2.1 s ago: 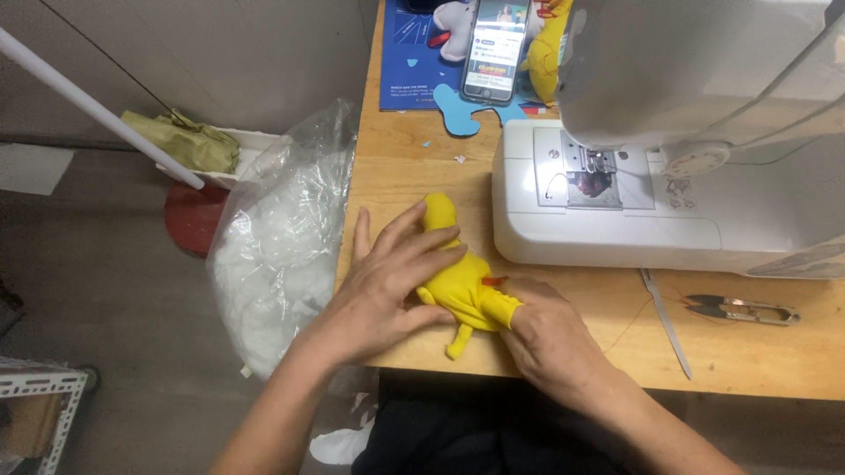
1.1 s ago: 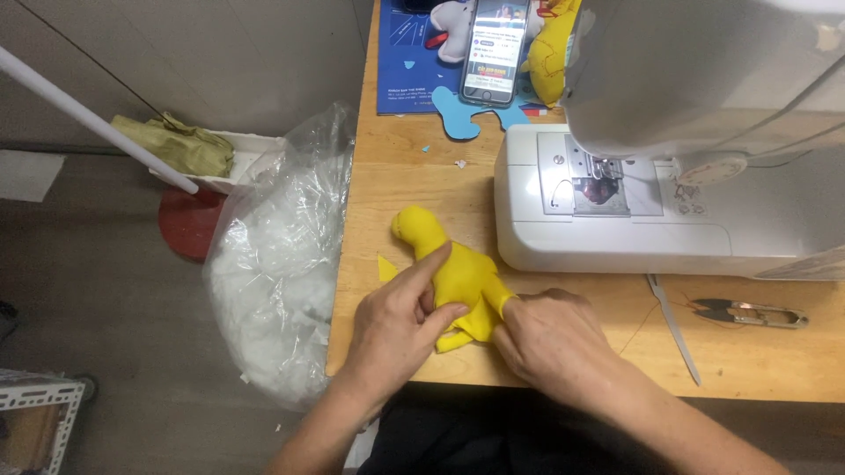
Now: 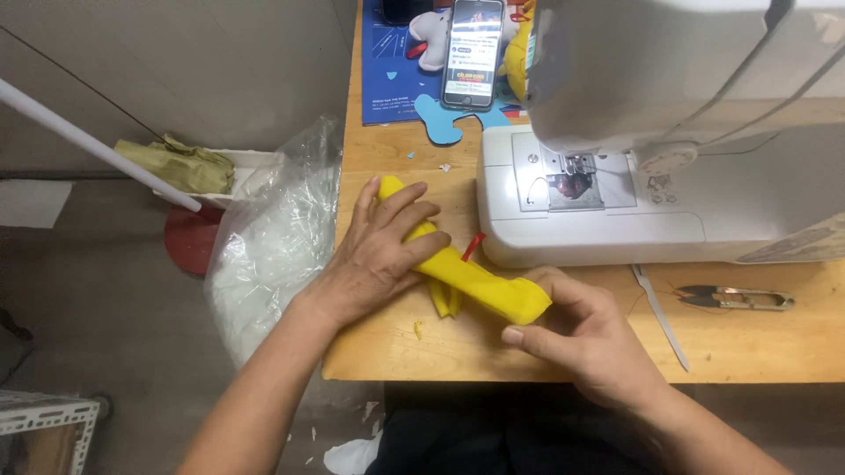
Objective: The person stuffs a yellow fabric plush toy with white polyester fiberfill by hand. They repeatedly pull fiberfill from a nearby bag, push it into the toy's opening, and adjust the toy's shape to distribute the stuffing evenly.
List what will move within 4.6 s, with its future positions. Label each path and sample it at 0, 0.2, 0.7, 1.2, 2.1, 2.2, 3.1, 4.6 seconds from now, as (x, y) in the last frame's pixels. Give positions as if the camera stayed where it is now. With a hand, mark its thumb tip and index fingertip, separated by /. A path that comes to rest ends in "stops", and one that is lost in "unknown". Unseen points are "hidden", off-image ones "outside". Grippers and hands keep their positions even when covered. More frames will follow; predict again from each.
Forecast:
yellow fabric plush toy: (456, 268) (460, 265) (449, 251) stops
left hand: (440, 269)/(442, 243) (442, 270)/(445, 248) (501, 322)/(494, 322) (488, 292)/(477, 279) (486, 315)/(478, 321) (511, 320)/(496, 327) (492, 317)/(498, 326) (480, 312)/(485, 320)
right hand: (505, 335)/(508, 313) (543, 306)/(547, 305) (509, 331)/(507, 314) (496, 325)/(507, 325) (507, 313)/(508, 323) (508, 313)/(507, 323) (504, 330)/(511, 329) (516, 320)/(508, 324)

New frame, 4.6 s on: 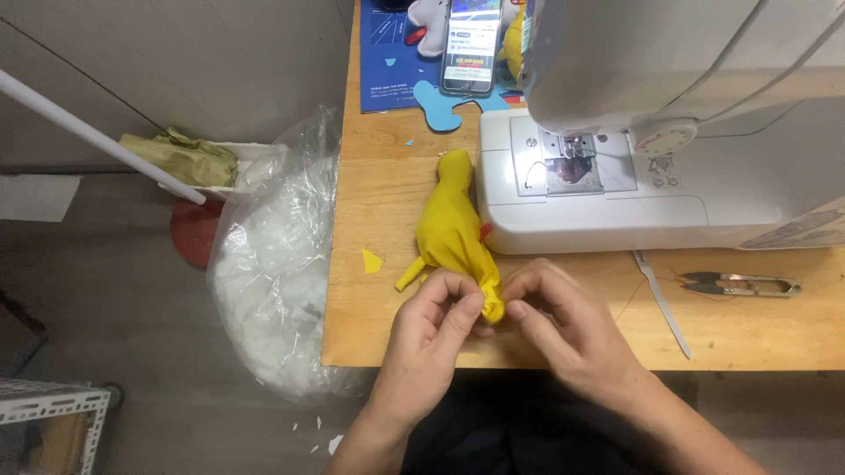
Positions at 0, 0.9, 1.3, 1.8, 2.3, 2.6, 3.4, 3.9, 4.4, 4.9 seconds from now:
wad of white fiberfill: hidden hidden hidden hidden hidden hidden hidden (250, 291) (190, 287) (512, 317)
loose tuft of white fiberfill: hidden hidden hidden hidden hidden hidden hidden hidden (281, 307) (362, 308)
left hand: (477, 296)/(482, 304) (284, 316)/(289, 312) (321, 269)/(302, 259) (338, 258)/(328, 255) (334, 292)/(332, 280) (274, 311)/(213, 284) (332, 269)/(322, 264) (274, 297)/(243, 276) (192, 305)/(143, 262) (549, 407)/(528, 320)
right hand: (514, 304)/(506, 309) (508, 306)/(513, 304) (512, 288)/(505, 290) (513, 283)/(508, 290) (517, 287)/(512, 290) (511, 290)/(509, 292) (502, 294)/(501, 302) (509, 293)/(506, 298) (502, 289)/(505, 295) (508, 298)/(518, 267)

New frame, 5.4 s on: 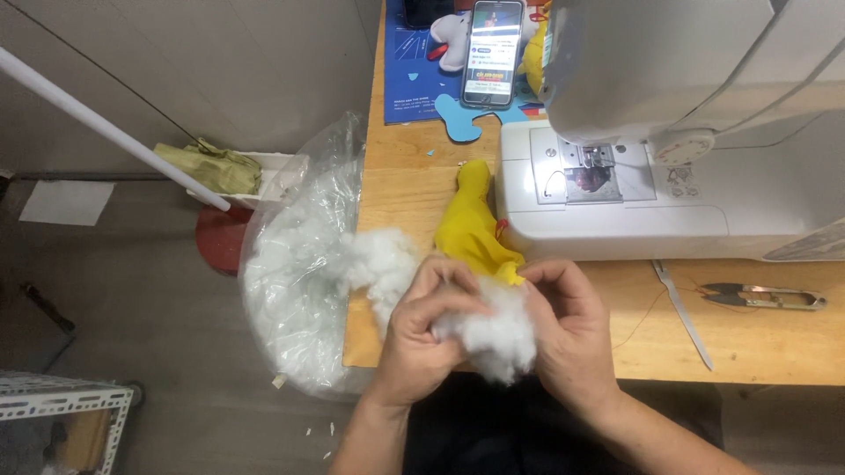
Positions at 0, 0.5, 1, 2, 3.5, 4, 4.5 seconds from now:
wad of white fiberfill: (494, 330) (486, 327) (492, 317) (480, 317) (484, 338) (479, 330) (477, 341)
left hand: (495, 340)/(491, 312) (501, 327)/(488, 301) (485, 328)/(500, 294) (476, 298)/(477, 302) (494, 308)/(484, 288) (473, 288)/(487, 266) (451, 292)/(461, 269)
right hand: (519, 287)/(519, 286) (514, 309)/(508, 309) (519, 301)/(519, 298) (505, 302)/(505, 301) (505, 304)/(508, 306) (503, 305)/(505, 302) (489, 315)/(489, 315)

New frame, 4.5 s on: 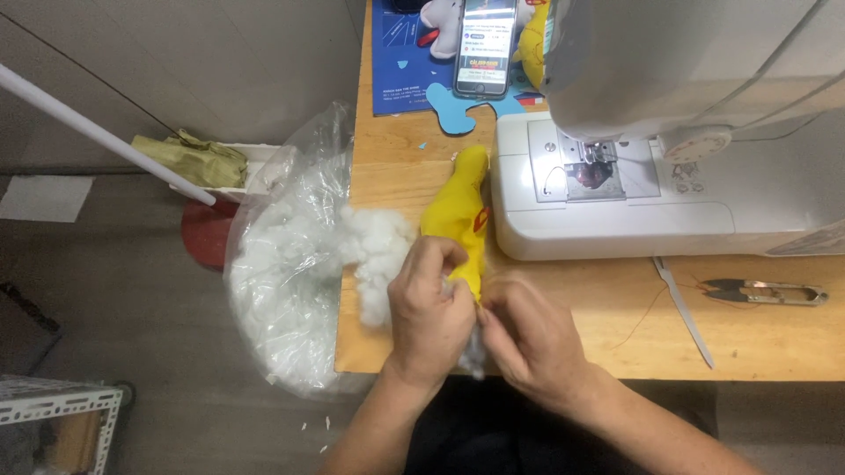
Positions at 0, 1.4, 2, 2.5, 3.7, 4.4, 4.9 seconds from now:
wad of white fiberfill: (473, 338) (461, 311) (460, 305) (481, 306) (470, 311) (458, 309) (464, 291)
left hand: (445, 287)/(456, 264) (454, 369)/(450, 262) (451, 281)/(448, 268) (470, 308)/(487, 289) (470, 328)/(491, 279) (438, 281)/(433, 270) (466, 299)/(468, 270)
right hand: (485, 312)/(485, 311) (513, 286)/(512, 286) (482, 314)/(484, 306) (502, 290)/(505, 285) (502, 283)/(503, 285) (475, 294)/(481, 294) (496, 260)/(493, 258)

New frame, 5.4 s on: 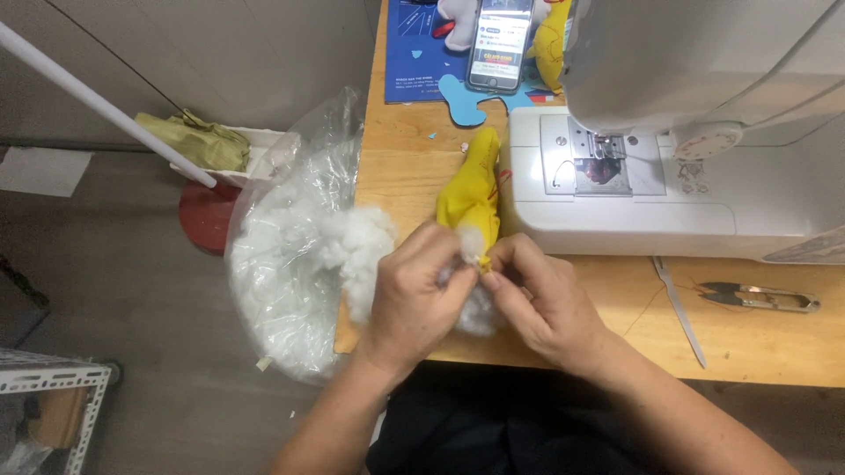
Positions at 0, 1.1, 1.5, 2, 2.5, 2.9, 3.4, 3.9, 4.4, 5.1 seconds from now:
wad of white fiberfill: (474, 293) (457, 286) (488, 296) (476, 301) (484, 296) (472, 305) (489, 301) (475, 303) (467, 298) (487, 283)
left hand: (470, 263)/(473, 261) (485, 269)/(436, 239) (477, 287)/(489, 277) (463, 265)/(466, 247) (466, 293)/(487, 272) (484, 278)/(454, 257) (465, 259)/(491, 260) (460, 299)/(469, 289) (472, 283)/(463, 238) (489, 289)/(487, 254)
right hand: (490, 274)/(489, 275) (488, 291)/(486, 286) (514, 273)/(505, 275) (489, 285)/(490, 287) (512, 273)/(504, 274) (508, 275)/(503, 278) (510, 272)/(505, 274) (498, 270)/(494, 274) (511, 272)/(501, 270) (517, 274)/(517, 270)

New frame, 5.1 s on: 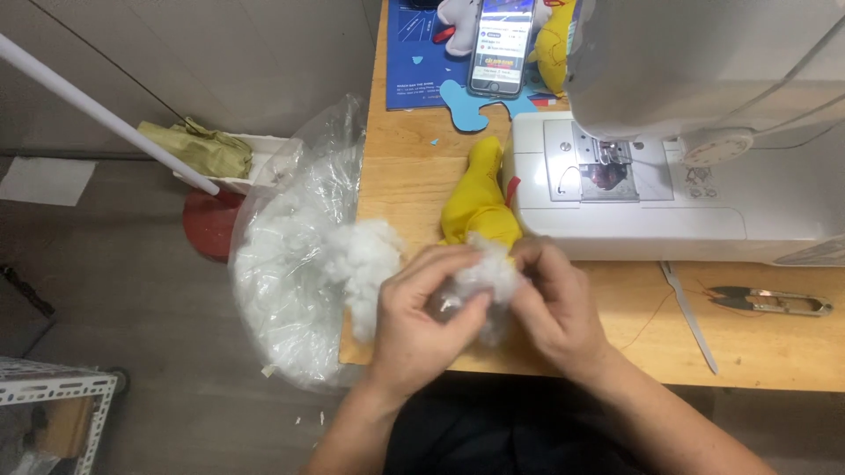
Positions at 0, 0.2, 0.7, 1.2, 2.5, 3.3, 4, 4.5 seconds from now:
yellow fabric plush toy: (478, 205) (479, 202) (470, 215) (462, 209) (475, 216) (476, 210) (465, 222) (477, 214)
wad of white fiberfill: (483, 288) (487, 299) (481, 322) (487, 313) (462, 316) (467, 318) (465, 324) (473, 306)
left hand: (485, 294)/(483, 259) (480, 289)/(490, 274) (472, 280)/(474, 257) (458, 273)/(471, 281) (468, 280)/(470, 246) (473, 279)/(450, 238) (450, 286)/(452, 233) (467, 305)/(471, 234)
right hand: (514, 278)/(514, 274) (518, 279)/(519, 280) (509, 286)/(507, 286) (503, 273)/(495, 275) (487, 293)/(489, 290) (496, 277)/(492, 280) (489, 284)/(488, 284) (504, 277)/(499, 276)

